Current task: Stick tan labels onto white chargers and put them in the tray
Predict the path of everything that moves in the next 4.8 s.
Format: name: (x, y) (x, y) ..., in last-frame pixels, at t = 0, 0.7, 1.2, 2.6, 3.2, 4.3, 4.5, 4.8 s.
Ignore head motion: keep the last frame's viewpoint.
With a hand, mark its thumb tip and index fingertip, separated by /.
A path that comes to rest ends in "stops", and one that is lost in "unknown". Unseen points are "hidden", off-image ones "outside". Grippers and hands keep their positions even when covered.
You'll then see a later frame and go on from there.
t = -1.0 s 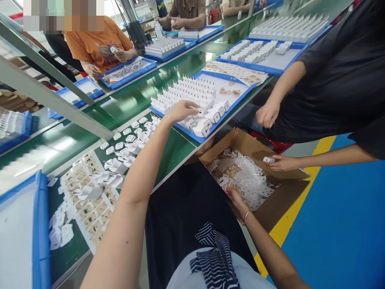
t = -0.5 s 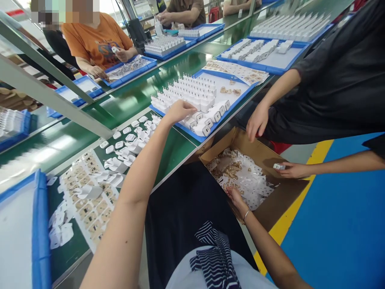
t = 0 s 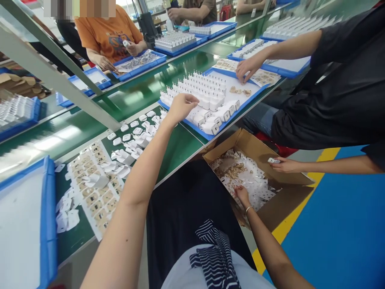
white charger: hidden (152, 142) (164, 133) (200, 176) (201, 174) (201, 178) (203, 179) (203, 186)
left hand: (197, 105)/(199, 105) (151, 137)/(150, 134) (162, 134)/(170, 127) (198, 173)/(202, 165) (197, 173)/(203, 166) (198, 175)/(203, 172) (198, 176)/(204, 173) (198, 181)/(207, 179)
right hand: (234, 181)/(235, 180) (224, 184)/(224, 177) (218, 185)/(217, 180) (210, 178)/(208, 176) (209, 177)/(209, 179) (210, 180)/(211, 184) (211, 176)/(213, 175) (210, 189)/(218, 180)

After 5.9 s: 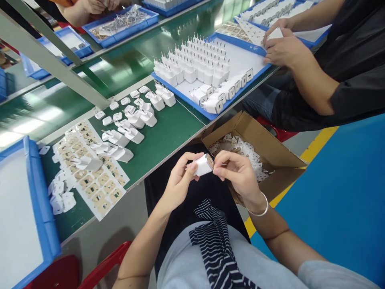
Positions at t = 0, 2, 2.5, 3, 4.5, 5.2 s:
white charger: (203, 165) (189, 77) (191, 82) stops
left hand: (197, 163)/(204, 158) (184, 81)/(182, 75) (188, 82)/(184, 79) (182, 75)/(181, 73) (199, 158)/(197, 145) (198, 160)/(197, 149)
right hand: (210, 170)/(216, 173) (225, 181)/(227, 180) unknown

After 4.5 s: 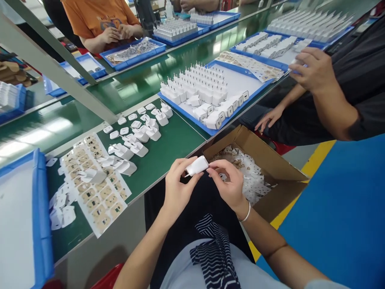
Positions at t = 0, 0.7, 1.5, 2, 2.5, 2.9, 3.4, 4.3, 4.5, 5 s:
white charger: (197, 166) (202, 168) (202, 171) (203, 176) (203, 181) (199, 182) (197, 186) (202, 171) (212, 163) (251, 74)
left hand: (202, 172)/(200, 159) (201, 174)/(200, 163) (207, 180)/(203, 164) (209, 187)/(207, 170) (210, 192)/(209, 175) (204, 191)/(203, 176) (201, 195)/(201, 180) (201, 181)/(202, 165) (211, 171)/(207, 158) (201, 173)/(198, 158)
right hand: (210, 169)/(209, 166) (213, 166)/(214, 169) (213, 171)/(215, 175) (211, 179)/(216, 172) (212, 188)/(219, 179) (208, 186)/(214, 187) (207, 186)/(213, 190) (226, 167)/(224, 163) (214, 171)/(211, 153) (244, 91)/(249, 75)

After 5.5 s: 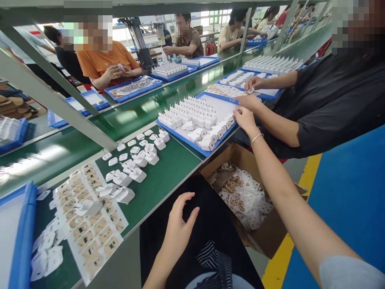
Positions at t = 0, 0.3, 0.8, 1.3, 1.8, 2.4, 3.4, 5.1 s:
white charger: (152, 158) (152, 158) (153, 160) (169, 201) (180, 206) (184, 211) (188, 210) (180, 124)
left hand: (196, 207)/(195, 196) (193, 210)/(195, 201) (191, 218)/(195, 212) (181, 206)/(166, 185) (185, 213)/(184, 195) (191, 217)/(183, 196) (191, 224)/(190, 205) (171, 126)/(179, 117)
right hand: (234, 111)/(232, 114) (234, 111)/(235, 109) (150, 164)/(152, 152) (176, 195)/(175, 192) (190, 204)/(186, 196) (191, 207)/(196, 209) (192, 196)/(197, 201) unknown

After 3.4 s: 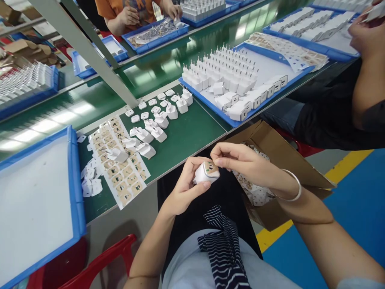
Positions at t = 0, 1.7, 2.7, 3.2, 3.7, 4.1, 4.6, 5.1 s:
white charger: (207, 173) (207, 78) hidden hidden hidden hidden hidden hidden
white charger: (182, 105) hidden (193, 143) (206, 171) (213, 176) (218, 173) (211, 164) (225, 162)
tan label: hidden hidden (189, 142) (209, 169) (216, 176) (220, 172) (254, 172) hidden
left hand: (209, 185)/(210, 168) (197, 79)/(208, 69) (187, 162)/(181, 144) (213, 180)/(213, 153) (220, 188)/(223, 159) (223, 182)/(226, 157) (218, 176)/(219, 156) (233, 175)/(228, 157)

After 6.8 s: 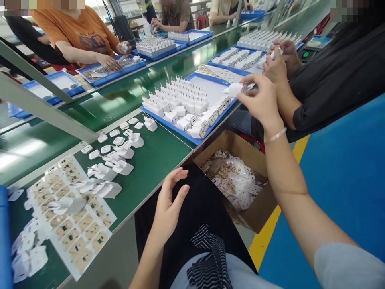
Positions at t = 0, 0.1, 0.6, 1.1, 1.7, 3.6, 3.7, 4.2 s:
white charger: (234, 90) (234, 89) (230, 99) stops
white charger: (137, 140) (137, 140) (137, 140) (137, 140) (170, 175) (186, 185) (190, 182) (211, 158)
left hand: (187, 185)/(183, 170) (186, 191)/(183, 177) (172, 196)/(169, 185) (155, 203)/(156, 194) (159, 189)/(156, 180) (183, 195)/(180, 182) (189, 188)/(189, 178) (177, 171)/(175, 159)
right hand: (238, 97)/(235, 90) (237, 92)/(236, 85) (239, 95)/(234, 89) (151, 146)/(133, 130) (163, 195)/(167, 170) (216, 189)/(216, 185) (214, 191)/(212, 180) (215, 159)/(212, 152)

